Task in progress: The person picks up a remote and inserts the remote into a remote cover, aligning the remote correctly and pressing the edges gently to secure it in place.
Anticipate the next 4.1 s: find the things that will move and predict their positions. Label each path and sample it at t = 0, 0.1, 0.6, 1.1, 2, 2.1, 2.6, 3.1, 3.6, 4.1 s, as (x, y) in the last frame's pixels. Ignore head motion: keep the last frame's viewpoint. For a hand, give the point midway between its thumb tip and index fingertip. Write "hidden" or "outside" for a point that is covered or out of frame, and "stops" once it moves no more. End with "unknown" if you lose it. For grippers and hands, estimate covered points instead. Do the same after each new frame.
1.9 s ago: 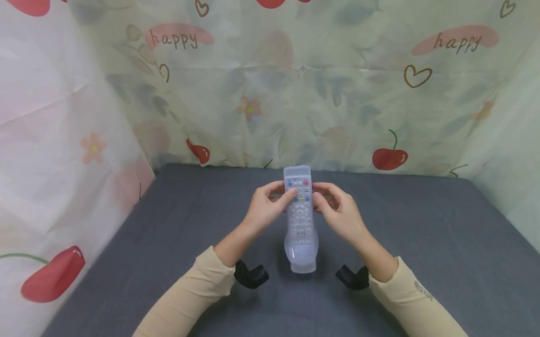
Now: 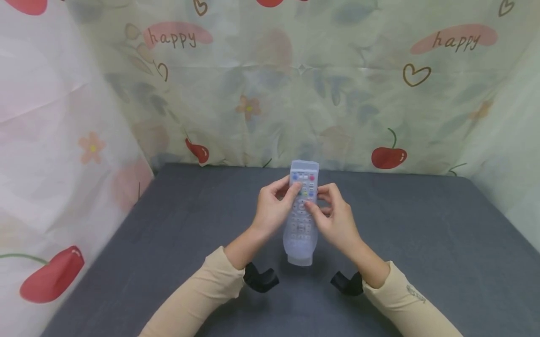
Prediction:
white remote control: (302, 210) (305, 209) (303, 211) (305, 212) (305, 209) (304, 209) (305, 209) (302, 212) (300, 216) (295, 218)
translucent silicone remote cover: (301, 214) (304, 213) (303, 215) (304, 217) (305, 215) (304, 214) (305, 213) (301, 217) (299, 222) (294, 225)
left hand: (297, 179) (296, 179) (293, 188) (292, 196) (294, 191) (294, 190) (295, 187) (299, 187) (297, 190) (293, 190)

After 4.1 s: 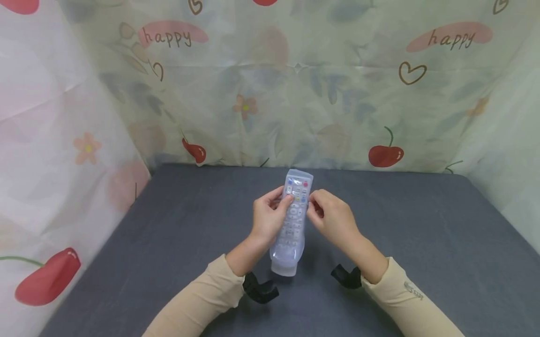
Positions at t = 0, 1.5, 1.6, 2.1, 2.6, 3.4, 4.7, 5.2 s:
white remote control: (292, 217) (297, 208) (296, 208) (297, 209) (298, 205) (298, 208) (292, 212) (292, 214)
translucent silicone remote cover: (291, 224) (297, 214) (296, 214) (297, 214) (298, 212) (298, 213) (292, 216) (292, 220)
right hand: (311, 205) (301, 202) (301, 202) (302, 199) (303, 196) (307, 191) (307, 200) (302, 203)

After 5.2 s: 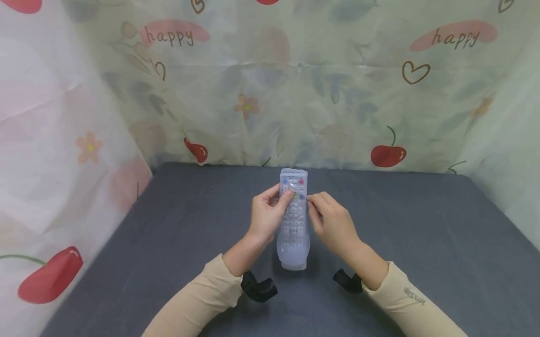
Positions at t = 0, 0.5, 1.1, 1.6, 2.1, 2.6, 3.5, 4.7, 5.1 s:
white remote control: (294, 214) (297, 211) (301, 211) (303, 211) (305, 208) (301, 210) (296, 213) (296, 208) (299, 208)
translucent silicone remote cover: (294, 220) (297, 216) (301, 215) (303, 217) (305, 214) (301, 215) (295, 219) (296, 212) (299, 213)
left hand: (291, 186) (294, 184) (290, 187) (288, 197) (292, 195) (292, 194) (297, 188) (292, 181) (289, 183)

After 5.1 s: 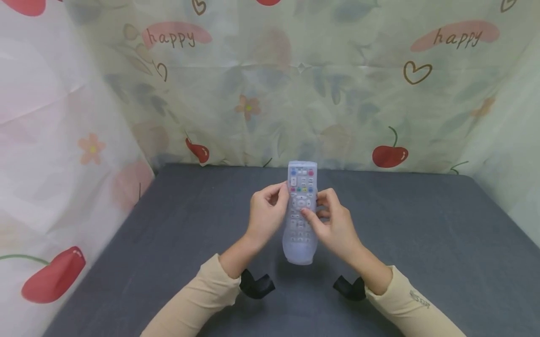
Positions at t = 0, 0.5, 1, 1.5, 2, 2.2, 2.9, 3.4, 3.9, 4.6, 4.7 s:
translucent silicone remote cover: (300, 213) (301, 214) (301, 215) (301, 214) (300, 210) (298, 211) (295, 220) (292, 220) (291, 219) (298, 216) (298, 215)
right hand: (307, 205) (306, 206) (306, 204) (307, 200) (305, 198) (308, 192) (312, 195) (308, 198) (305, 202) stops

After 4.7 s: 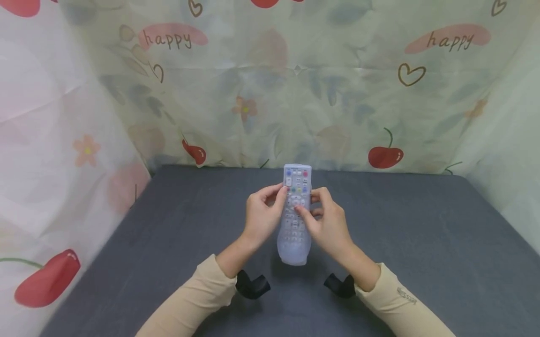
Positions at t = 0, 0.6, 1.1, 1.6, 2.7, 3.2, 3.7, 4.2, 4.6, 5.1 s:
left hand: (286, 186) (285, 193) (284, 199) (290, 196) (290, 189) (291, 187) (291, 186) (288, 186) (286, 187) (287, 193)

